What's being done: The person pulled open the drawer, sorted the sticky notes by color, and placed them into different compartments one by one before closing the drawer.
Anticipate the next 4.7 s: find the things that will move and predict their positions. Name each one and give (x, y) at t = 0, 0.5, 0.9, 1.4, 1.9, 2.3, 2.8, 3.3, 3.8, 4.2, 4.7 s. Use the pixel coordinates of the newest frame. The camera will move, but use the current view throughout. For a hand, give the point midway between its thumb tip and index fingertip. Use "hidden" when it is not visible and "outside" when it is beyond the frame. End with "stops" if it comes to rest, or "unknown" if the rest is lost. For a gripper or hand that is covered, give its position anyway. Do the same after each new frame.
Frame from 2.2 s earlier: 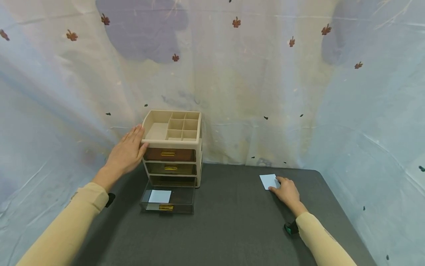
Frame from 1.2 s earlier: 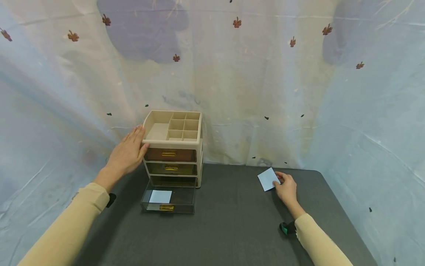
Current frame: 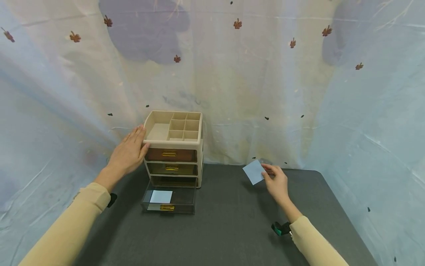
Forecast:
light blue sticky note pad: (254, 171) (243, 170) (233, 172) (220, 176) (204, 179) (193, 182) (182, 188) (178, 194) stops
right hand: (260, 169) (249, 167) (238, 169) (224, 173) (208, 175) (196, 177) (183, 183) (177, 189) (174, 196) (176, 193) (177, 193)

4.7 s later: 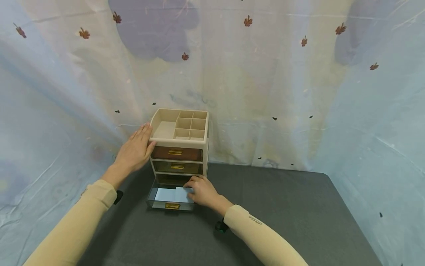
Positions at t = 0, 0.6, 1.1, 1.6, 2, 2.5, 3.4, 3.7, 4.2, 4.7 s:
right hand: (182, 192) (182, 193) (179, 189) (173, 187) (169, 192) (165, 208) (167, 213) (169, 209) (169, 209) (169, 206)

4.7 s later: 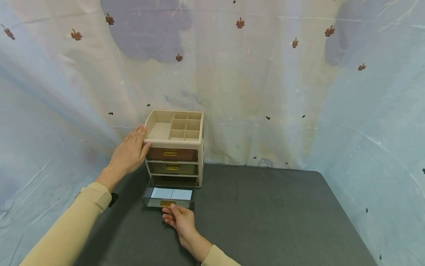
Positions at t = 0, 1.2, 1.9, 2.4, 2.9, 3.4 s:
light blue sticky note pad: (182, 194) (184, 185) hidden hidden hidden hidden
clear gray drawer with gold handle: (170, 198) (173, 189) (174, 183) stops
right hand: (164, 207) (167, 195) (170, 187) (171, 184) (172, 183) (174, 185)

